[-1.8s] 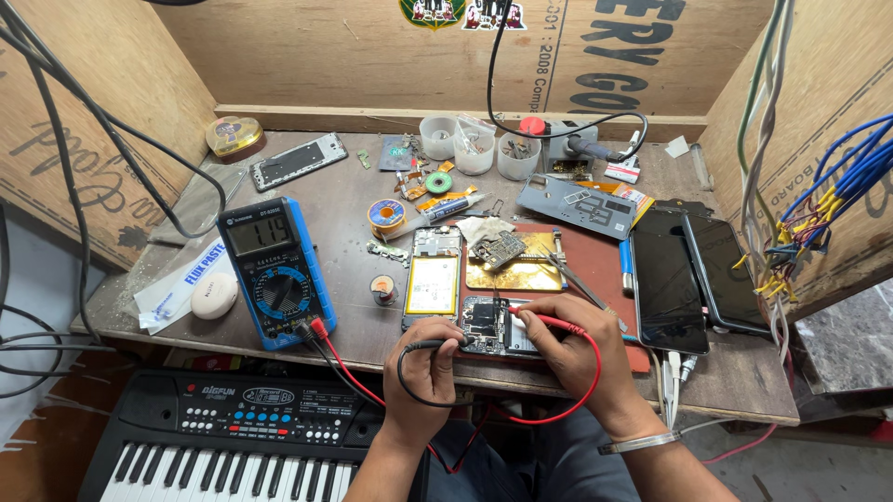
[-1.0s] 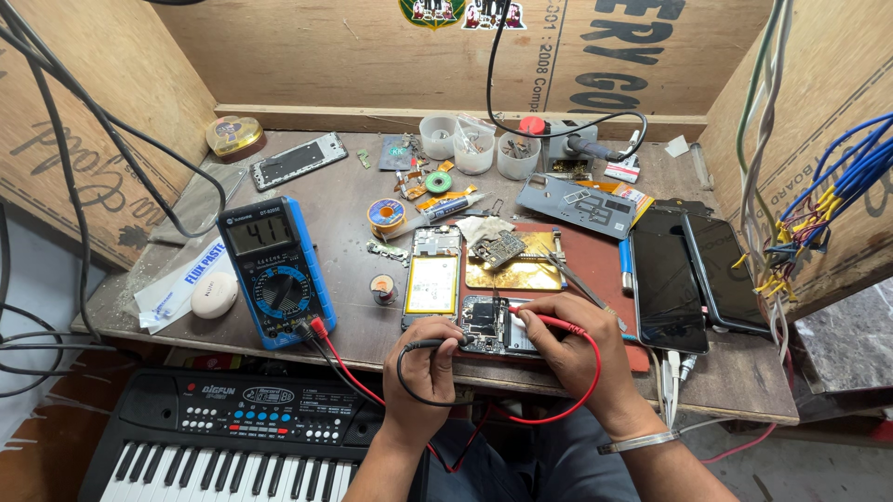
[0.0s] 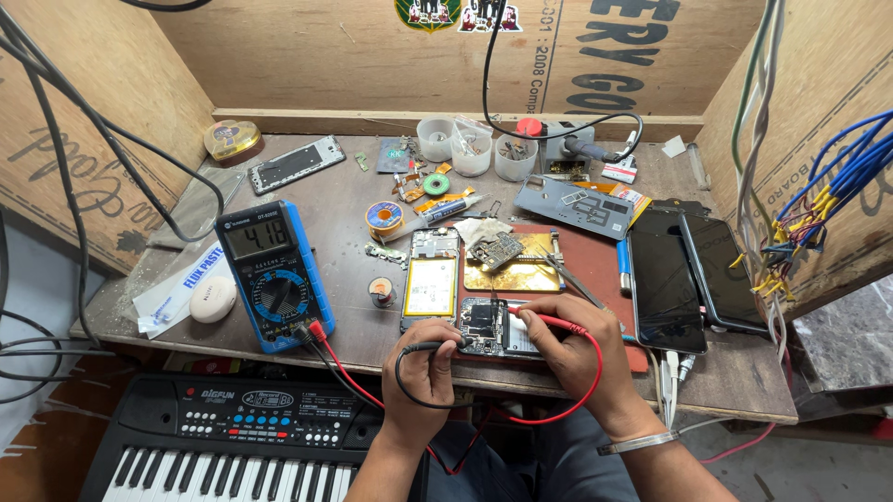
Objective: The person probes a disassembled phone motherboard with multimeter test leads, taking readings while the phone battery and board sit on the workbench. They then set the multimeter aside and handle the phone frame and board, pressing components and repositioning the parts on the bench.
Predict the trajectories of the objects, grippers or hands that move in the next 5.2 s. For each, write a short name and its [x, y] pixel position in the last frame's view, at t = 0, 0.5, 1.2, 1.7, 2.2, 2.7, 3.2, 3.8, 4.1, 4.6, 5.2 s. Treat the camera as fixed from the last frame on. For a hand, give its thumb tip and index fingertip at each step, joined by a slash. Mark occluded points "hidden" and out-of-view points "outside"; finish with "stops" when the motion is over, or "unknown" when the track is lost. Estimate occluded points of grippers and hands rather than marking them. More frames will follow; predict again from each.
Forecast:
red multimeter probe: [546, 319] [541, 313] [540, 316] [549, 345] [575, 332] stops
black multimeter probe: [435, 344] [432, 338] [432, 338] [432, 384] [270, 351] [276, 327] [285, 302] [276, 330] [256, 321] [260, 331] [271, 329]
left hand: [456, 337]/[455, 337] [453, 330]/[450, 329] [450, 330]/[450, 330] [448, 357]/[452, 350] [298, 311]/[276, 304] [290, 293]/[270, 308] [277, 285]/[265, 306] [277, 314]/[285, 291] [287, 317]/[285, 291] [292, 305]/[282, 284] [293, 292]/[272, 292]
right hand: [525, 317]/[525, 311] [519, 311]/[519, 304] [517, 314]/[519, 308] [532, 332]/[529, 322] [553, 331]/[544, 318] stops

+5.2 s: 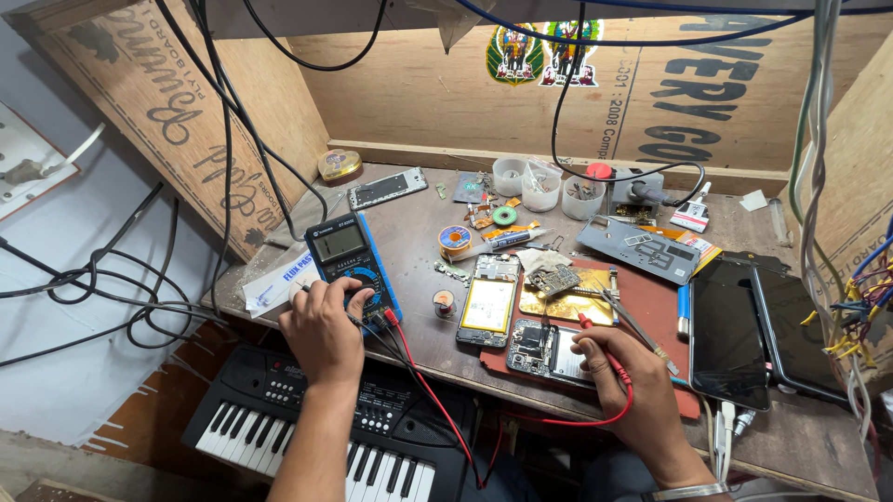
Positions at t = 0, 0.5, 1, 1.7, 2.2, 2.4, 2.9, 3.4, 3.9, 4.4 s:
black multimeter probe: [349, 317] [353, 317] [421, 367] [476, 359] [490, 360] stops
left hand: [369, 289]/[353, 287] [370, 285]/[352, 289] [437, 344]/[421, 338] [482, 357]/[487, 346] [510, 359]/[506, 353] stops
right hand: [586, 346]/[580, 340] [586, 345]/[581, 340] [588, 347]/[579, 342] [586, 345]/[580, 346] [584, 345]/[578, 321] [584, 342]/[581, 317] [583, 341]/[581, 329] [578, 343]/[575, 331] stops

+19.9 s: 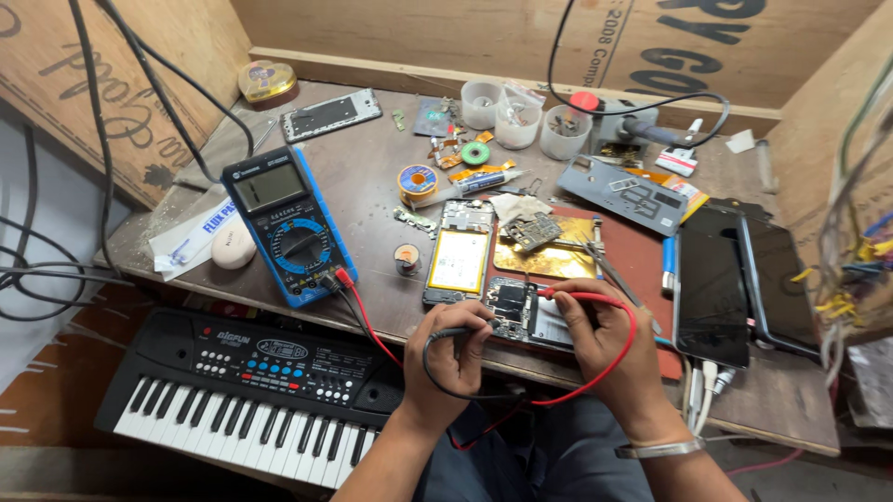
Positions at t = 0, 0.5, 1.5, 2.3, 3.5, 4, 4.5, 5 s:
red multimeter probe: [578, 296] [581, 296] [583, 297] [583, 297] [580, 296] [612, 311] [533, 481] [555, 473]
black multimeter probe: [459, 330] [462, 333] [465, 334] hidden [465, 335] [461, 379] [518, 458] [556, 445]
right hand: [561, 297]/[557, 290] [562, 298]/[557, 291] [563, 300]/[558, 293] [564, 299]/[559, 294] [564, 298]/[560, 291] [587, 305]/[586, 297] [533, 471]/[530, 434] [556, 462]/[550, 432]

